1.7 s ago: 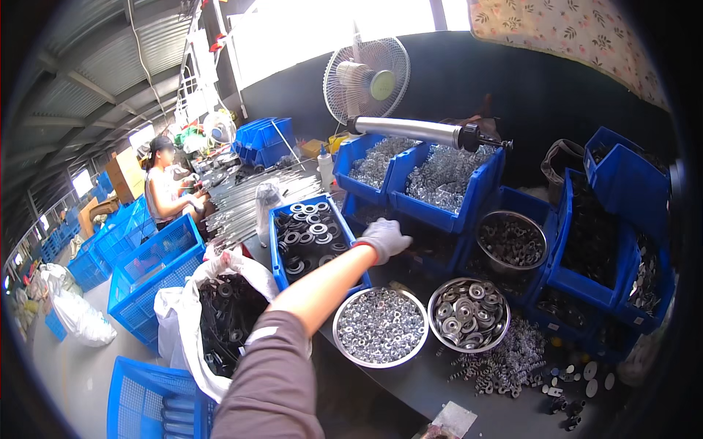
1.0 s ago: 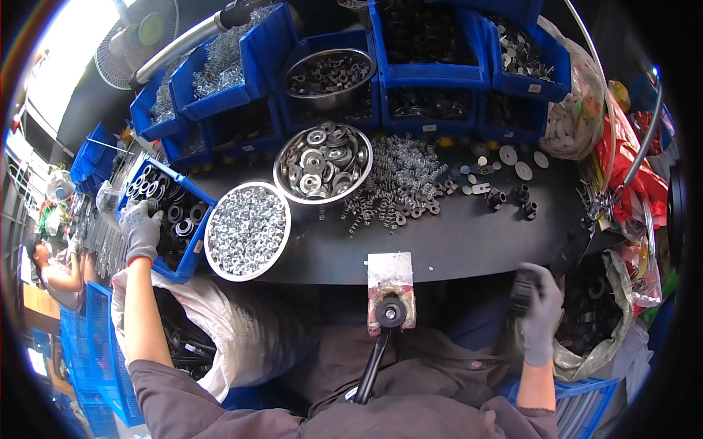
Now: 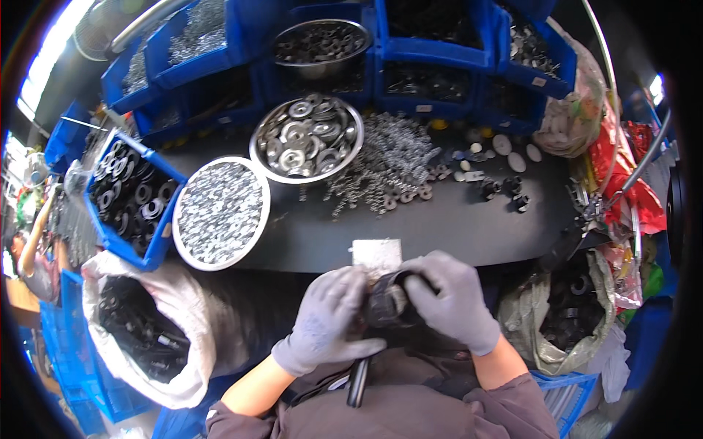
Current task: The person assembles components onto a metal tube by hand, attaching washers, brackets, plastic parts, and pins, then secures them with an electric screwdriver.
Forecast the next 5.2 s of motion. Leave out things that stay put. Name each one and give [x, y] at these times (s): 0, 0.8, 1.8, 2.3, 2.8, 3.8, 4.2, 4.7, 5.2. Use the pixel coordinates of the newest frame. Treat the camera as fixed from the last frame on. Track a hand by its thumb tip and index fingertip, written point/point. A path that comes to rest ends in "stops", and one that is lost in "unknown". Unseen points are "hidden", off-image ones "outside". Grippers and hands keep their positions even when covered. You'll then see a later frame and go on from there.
black ribbed collar cap: [389, 301] [380, 313] [389, 310] [386, 305] [394, 307] [378, 307] [380, 305] [387, 305] [390, 307]
black flanged retaining nut: hidden [500, 197] [422, 282] [378, 297] [380, 304] [374, 310] stops
black power screwdriver: [566, 244] [566, 244] [566, 244] [566, 244] [566, 244] [566, 243] [518, 305] [425, 289] [429, 295]
left hand: [377, 342]/[366, 275] [390, 343]/[386, 280] [397, 330]/[390, 277] [401, 320]/[387, 271] [402, 325]/[391, 274] [393, 331]/[381, 280] [395, 329]/[382, 276] stops
right hand: [414, 279]/[408, 271] [497, 198]/[502, 182] [429, 297]/[434, 279] [394, 311]/[391, 299] [399, 326]/[393, 310] [544, 250]/[565, 235] [533, 322]/[535, 205] [435, 305]/[445, 192] [438, 296]/[465, 204]

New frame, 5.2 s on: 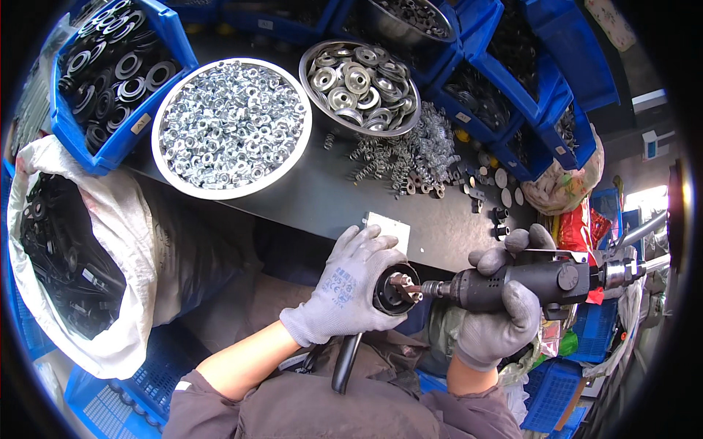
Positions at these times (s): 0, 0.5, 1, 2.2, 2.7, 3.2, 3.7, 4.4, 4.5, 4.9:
black ribbed collar cap: [397, 290] [397, 291] [396, 287] [395, 291] [396, 294] [393, 290] [403, 292] [416, 293] [416, 293] hidden
black power screwdriver: [522, 285] [517, 295] [513, 284] [492, 294] [531, 270] stops
steel plunger rod: hidden hidden hidden hidden [321, 295] [317, 305] [351, 287] [393, 281] [394, 283] [398, 288]
left hand: [398, 313]/[404, 258] [399, 311]/[404, 259] [396, 310]/[400, 258] [395, 320]/[404, 257] [392, 320]/[403, 267] [391, 319]/[403, 269] [394, 315]/[409, 257] [366, 221]/[385, 212] [407, 283]/[434, 277] [398, 297]/[429, 289]
right hand: [518, 288]/[535, 222] [489, 292]/[512, 229] [482, 273]/[493, 216] [483, 288]/[501, 286] [315, 276]/[317, 263] [302, 280]/[302, 265] [316, 283]/[312, 264] [421, 309]/[426, 294] [426, 308]/[437, 276] [424, 306]/[427, 277]

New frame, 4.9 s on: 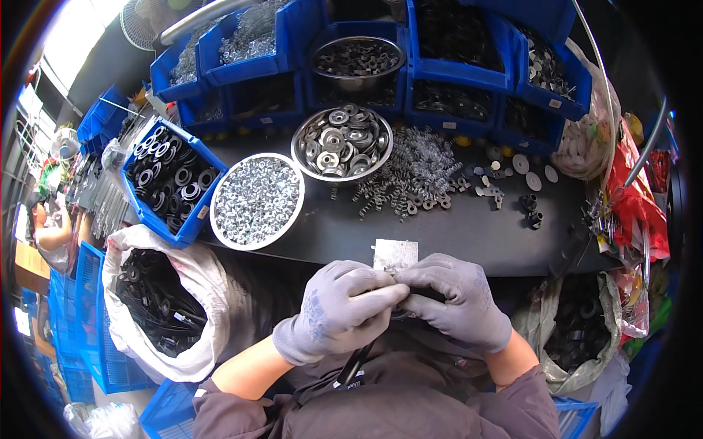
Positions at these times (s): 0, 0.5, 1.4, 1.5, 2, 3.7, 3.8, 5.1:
black ribbed collar cap: hidden hidden [404, 286] hidden hidden [394, 303] stops
white plastic piston disc: [533, 181] [533, 181] [533, 181] [533, 181] [533, 181] hidden hidden [471, 241]
left hand: [383, 299]/[400, 287] [404, 307]/[414, 289] [411, 308]/[416, 299] [410, 309]/[415, 298] [415, 313]/[418, 298] [377, 300]/[401, 291] [377, 305]/[401, 296] [258, 194]/[256, 189]
right hand: [406, 305]/[401, 278] [403, 309]/[402, 290] [504, 311]/[438, 270] [471, 289]/[432, 290] [437, 289]/[423, 282] [535, 187]/[535, 178] [534, 185]/[534, 175] [468, 255]/[477, 229]

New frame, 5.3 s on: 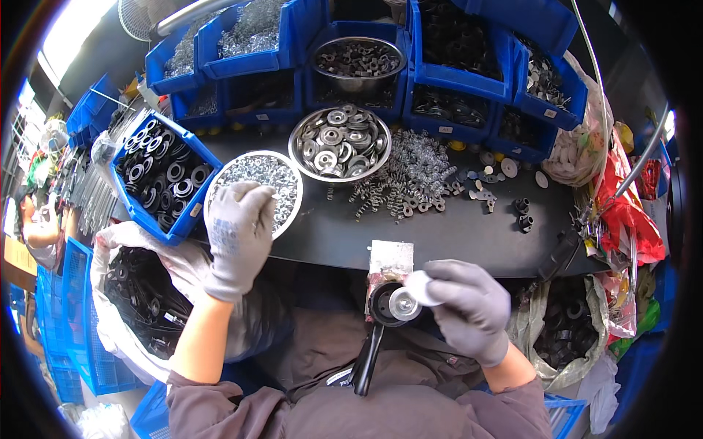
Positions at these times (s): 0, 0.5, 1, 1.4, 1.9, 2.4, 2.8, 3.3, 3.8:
white plastic piston disc: [423, 289] [402, 304] [410, 304] [411, 302] [412, 306] [407, 309] [409, 311] [407, 346] [417, 341]
small silver hex nut: hidden hidden [409, 305] [408, 303] [409, 306] [409, 309] [410, 312] [408, 347] [418, 342]
left hand: [269, 202]/[269, 193] [381, 297]/[387, 285] [390, 301]/[393, 286] [395, 304]/[398, 287] [382, 325]/[406, 312] [384, 338]/[403, 313] [365, 346]/[358, 285] [388, 275]/[402, 273] [390, 264]/[406, 261]
right hand: [434, 304]/[433, 281] [399, 330]/[407, 304] [394, 336]/[412, 308] [400, 326]/[422, 298] [412, 326]/[416, 273] [428, 334]/[428, 299] [489, 315]/[460, 276] [450, 339]/[420, 294] [438, 339]/[418, 263]

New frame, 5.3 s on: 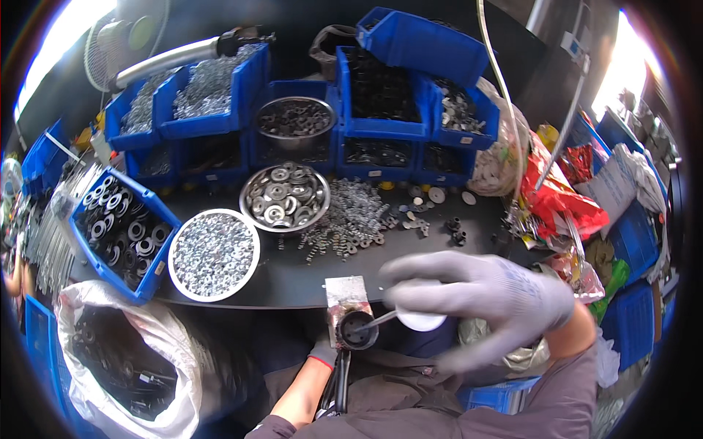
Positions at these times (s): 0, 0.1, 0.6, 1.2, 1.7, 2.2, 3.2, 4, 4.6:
black caulking gun handle frame: [343, 375] [343, 375] [343, 375] [343, 375] [372, 383] [364, 381] [433, 362] [341, 384] [298, 424]
black ribbed collar cap: [357, 329] [357, 329] [357, 329] [357, 329] [367, 325] [363, 326] [407, 326] [305, 332] [242, 389]
steel plunger rod: [376, 322] [360, 317] [276, 289] [261, 270] [322, 292] [373, 306] hidden [214, 326] hidden
white plastic piston disc: [421, 309] [395, 310] [230, 238] [231, 218] [319, 245] hidden hidden hidden hidden
aluminium tube: hidden hidden hidden [541, 409] [614, 345] [487, 145] [490, 252] [401, 300] [451, 369]
black ribbed end cap: hidden hidden hidden hidden hidden hidden hidden [534, 286] [569, 336]
left hand: [348, 297]/[360, 288] [354, 298]/[364, 289] [366, 340]/[368, 331] [319, 313]/[308, 294] [359, 344]/[349, 296] [381, 335]/[360, 296] [369, 312]/[383, 267] [285, 327]/[307, 292] [260, 402]/[254, 352]
right hand: [440, 363]/[393, 303] [422, 330]/[407, 292] [585, 350]/[593, 342] [524, 437]/[532, 436] [604, 358]/[608, 323] [407, 293]/[399, 236] [477, 307]/[480, 293] [558, 269]/[540, 266] [562, 360]/[573, 301]

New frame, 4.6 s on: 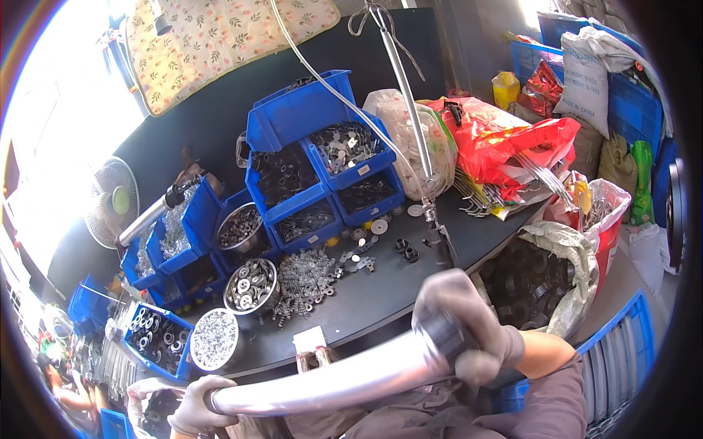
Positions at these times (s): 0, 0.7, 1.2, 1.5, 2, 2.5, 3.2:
black caulking gun handle frame: [244, 426] [218, 435] [209, 428] [203, 424] [193, 415] [215, 401] [250, 407]
black ribbed collar cap: [211, 403] [196, 398] [194, 381] [201, 393] [194, 388] [198, 384] [238, 368]
steel plunger rod: hidden hidden [139, 377] [160, 386] [163, 399] [304, 383] hidden
aluminium tube: [335, 384] [317, 404] [287, 351] [292, 364] [271, 337] [128, 363] [163, 344]
black ribbed end cap: [448, 338] [441, 376] [392, 303] [436, 304] [355, 273] [65, 338] [106, 340]
left hand: [239, 421]/[231, 389] [221, 415]/[210, 385] [213, 392]/[195, 368] [234, 397]/[220, 365] [233, 382]/[203, 356] [168, 394]/[179, 354] [211, 348]/[208, 342]
right hand: [453, 367]/[430, 296] [413, 373]/[400, 351] [387, 307]/[383, 292] [425, 318]/[414, 287] [406, 223]/[392, 220] [324, 371]/[322, 382] [293, 373]/[283, 378]

